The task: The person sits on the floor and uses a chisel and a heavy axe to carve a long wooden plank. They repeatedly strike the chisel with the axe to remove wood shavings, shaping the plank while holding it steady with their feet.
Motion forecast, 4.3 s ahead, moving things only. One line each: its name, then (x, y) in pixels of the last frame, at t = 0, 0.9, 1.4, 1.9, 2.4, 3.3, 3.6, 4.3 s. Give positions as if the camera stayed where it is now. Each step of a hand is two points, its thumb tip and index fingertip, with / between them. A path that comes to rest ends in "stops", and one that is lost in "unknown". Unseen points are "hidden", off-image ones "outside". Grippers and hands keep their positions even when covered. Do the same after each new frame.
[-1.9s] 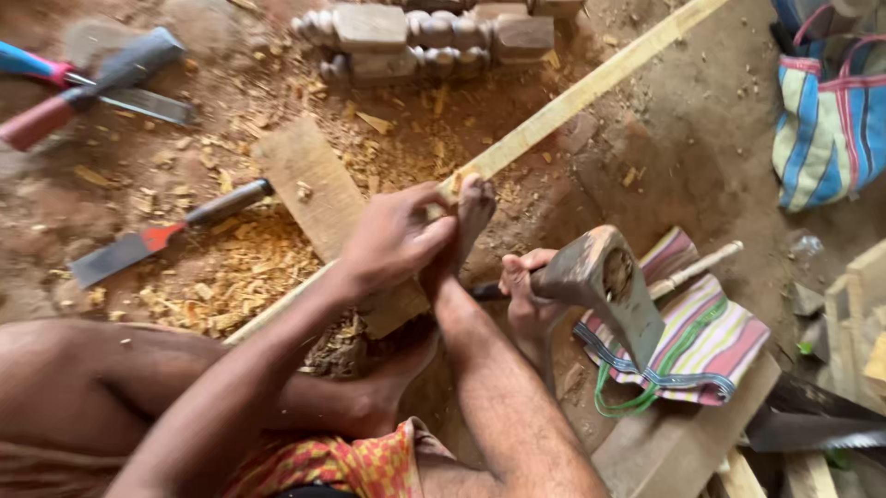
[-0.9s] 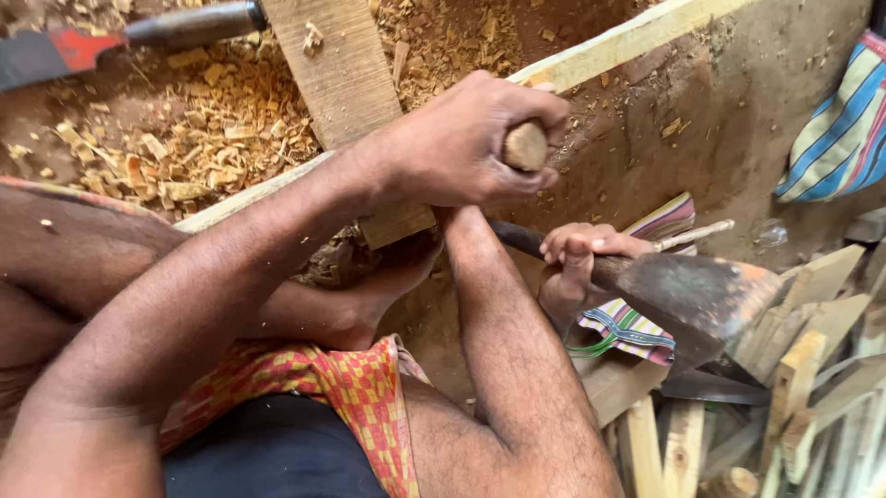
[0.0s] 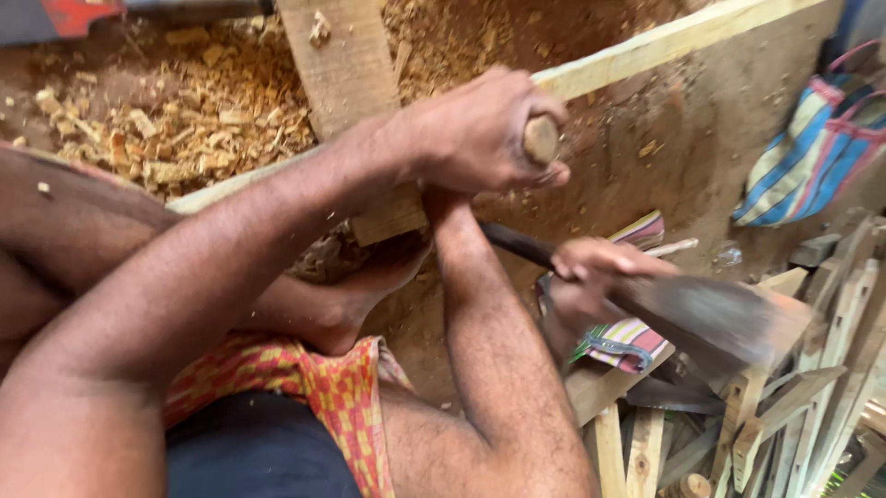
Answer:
heavy axe with dark handle: (678, 310) (590, 187) (645, 283) (644, 293) (657, 321) (653, 318) (660, 308) (807, 362)
chisel with round wooden handle: (540, 138) hidden hidden (457, 125) (529, 148) (528, 173) (521, 144) (492, 165)
left hand: (557, 182)/(539, 153) (505, 186)/(503, 172) (516, 116)/(482, 130) (494, 166)/(455, 151) (552, 191)/(537, 150) (537, 203)/(530, 171) (526, 189)/(519, 163) (493, 211)/(490, 183)
right hand: (621, 253)/(647, 260) (520, 220)/(551, 205) (553, 240)/(583, 240) (560, 235)/(584, 242) (577, 262)/(599, 264) (586, 265)/(606, 262) (603, 253)/(641, 258) (649, 310)/(672, 276)

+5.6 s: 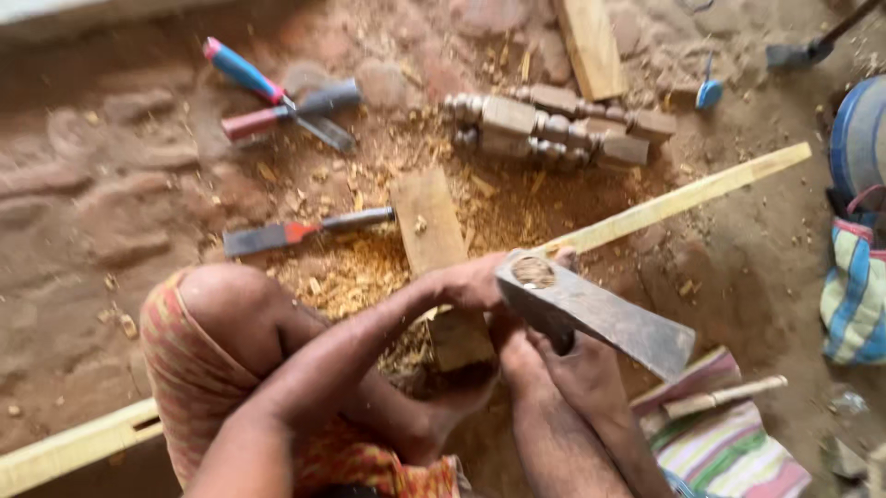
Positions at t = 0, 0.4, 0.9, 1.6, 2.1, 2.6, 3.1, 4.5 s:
heavy axe with dark handle: (581, 307) (655, 382) (664, 398) (710, 434) (714, 450) (741, 464) (731, 452) (634, 337)
chisel with round wooden handle: hidden (519, 280) (442, 307) (480, 285) (510, 267) (569, 290) (577, 284) (537, 298)
left hand: (524, 308)/(541, 281) (539, 309)/(529, 300) (467, 309)/(462, 308) (569, 270)/(552, 274) (556, 297)/(533, 277) (588, 316)/(581, 287) (594, 310)/(573, 292) (540, 330)/(557, 309)
right hand: (544, 325)/(563, 305) (584, 342)/(604, 344) (525, 259)/(538, 263) (624, 377)/(644, 390) (527, 259)/(568, 250) (510, 272)/(537, 273) (681, 439)/(671, 393) (581, 358)/(590, 353)

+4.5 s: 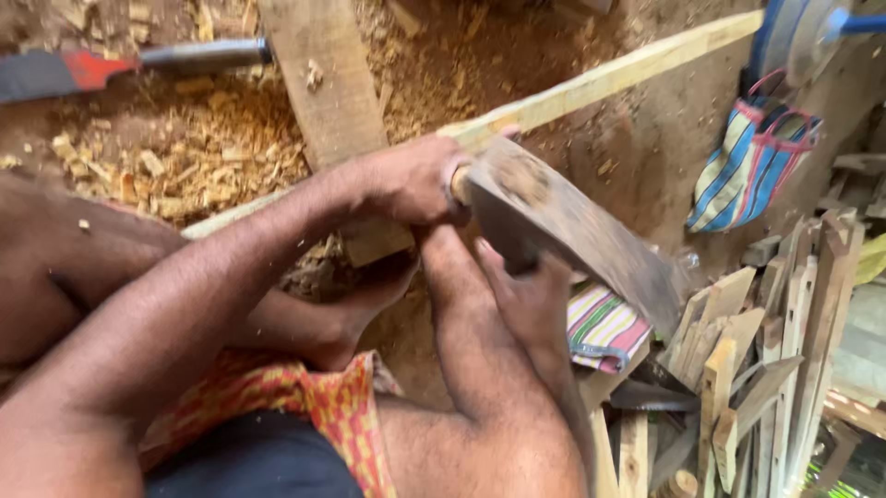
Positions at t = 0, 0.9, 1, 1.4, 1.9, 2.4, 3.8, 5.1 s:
heavy axe with dark handle: (561, 228) (606, 291) (606, 292) (605, 282) (624, 300) (616, 310) (716, 316) (515, 208)
chisel with round wooden handle: (464, 183) (462, 176) (441, 190) (465, 182) (495, 174) (510, 180) (499, 191) hidden
left hand: (465, 221)/(485, 195) (484, 199)/(487, 183) (479, 202)/(483, 186) (485, 152)/(471, 156) (512, 219)/(485, 186) (525, 207)/(513, 175) (488, 217)/(489, 202) (447, 223)/(493, 176)
right hand: (505, 250)/(513, 242) (532, 252)/(559, 247) (532, 252)/(560, 249) (526, 241)/(555, 239) (520, 215)/(543, 191) (535, 204)/(566, 207) (826, 361)/(834, 327) (477, 229)/(502, 194)

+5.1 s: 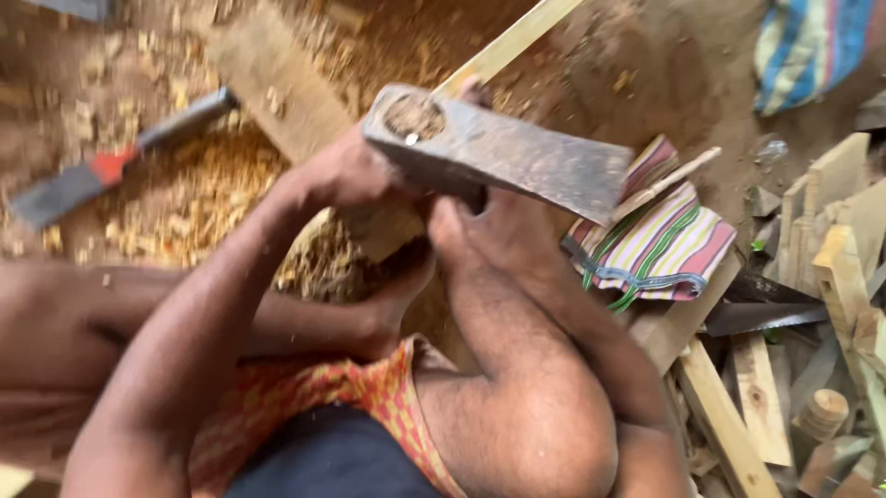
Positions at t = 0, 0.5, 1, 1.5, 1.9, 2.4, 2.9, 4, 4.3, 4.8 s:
heavy axe with dark handle: (485, 155) (613, 182) (612, 215) (628, 222) (636, 226) (635, 227) (666, 231) (663, 225) (662, 224) (562, 134)
chisel with round wooden handle: hidden hidden (337, 201) (411, 138) (395, 130) (374, 119) (458, 116) (471, 122) (461, 112) (456, 125)
left hand: (423, 191)/(456, 130) (450, 183)/(425, 191) (374, 239)/(344, 254) (483, 123)/(466, 126) (454, 109)/(437, 124) (432, 152)/(394, 130) (489, 144)/(467, 110) (490, 135)/(473, 109) (484, 140)/(469, 116) (469, 153)/(471, 118)
right hand: (453, 188)/(465, 144) (519, 164)/(546, 167) (522, 185)/(551, 185) (540, 191)/(568, 189) (545, 185)/(572, 192) (556, 190)/(581, 196) (584, 193)/(608, 196) (583, 189)/(607, 194) (583, 189)/(606, 193) (508, 198)/(529, 168)

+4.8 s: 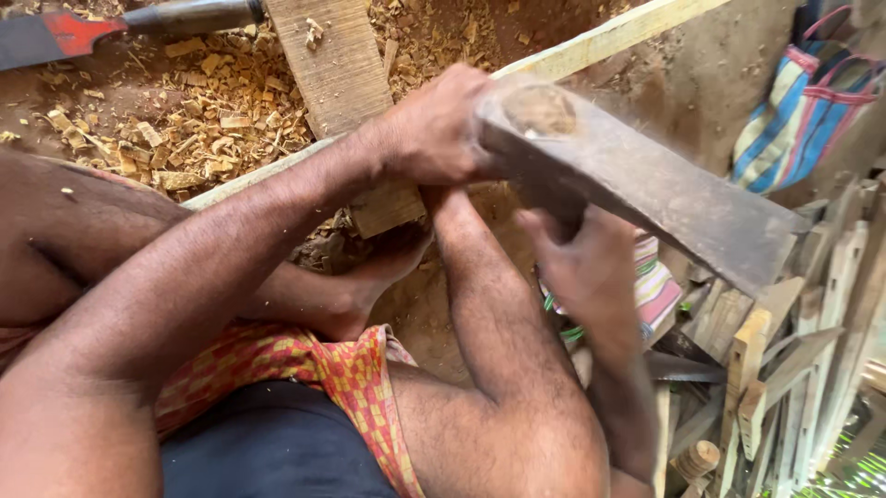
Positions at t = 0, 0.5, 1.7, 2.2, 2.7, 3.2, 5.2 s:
heavy axe with dark handle: (609, 173) (710, 272) (567, 193) (614, 209) (598, 223) (610, 227) (798, 313)
chisel with round wooden handle: (509, 130) (499, 141) (447, 137) (370, 145) (386, 144) hidden (541, 136)
left hand: (519, 163)/(528, 128) (501, 175)/(504, 148) (478, 176)/(473, 150) (423, 152)/(426, 138) (520, 98)/(488, 120) (526, 131)/(500, 117) (542, 163)/(544, 133)
right hand: (537, 219)/(563, 194) (645, 241)/(674, 207) (487, 193)/(510, 162) (440, 78)/(459, 76) (528, 185)/(545, 188) (503, 117)/(515, 99) (764, 266)/(778, 239)

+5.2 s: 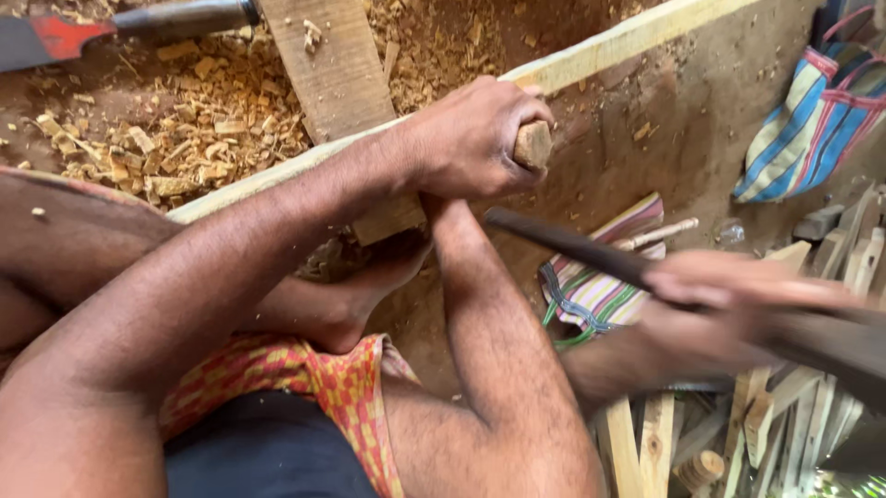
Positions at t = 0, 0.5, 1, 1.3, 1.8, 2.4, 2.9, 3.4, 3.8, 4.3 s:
heavy axe with dark handle: (789, 332) (844, 395) (598, 207) (866, 296) (599, 253) (602, 267) (589, 246) (580, 241) (636, 284) (663, 301)
chisel with round wooden handle: (532, 144) (493, 157) (483, 145) (481, 152) (481, 133) hidden hidden hidden (489, 141) (527, 135)
left hand: (533, 171)/(535, 141) (494, 186)/(490, 168) (485, 187)/(502, 163) (468, 191)/(478, 170) (508, 173)/(488, 160) (487, 124)/(459, 141) (553, 104)/(520, 117) (497, 96)/(471, 94) (504, 182)/(491, 140) (553, 187)/(525, 143)
right hand: (755, 283)/(771, 255) (636, 244)/(651, 215) (524, 212)/(559, 194) (607, 225)/(642, 198) (507, 219)/(526, 211) (545, 203)/(567, 208) (530, 193)/(546, 197) (527, 180)/(538, 186) (570, 224)/(593, 233) (584, 240)/(609, 244)

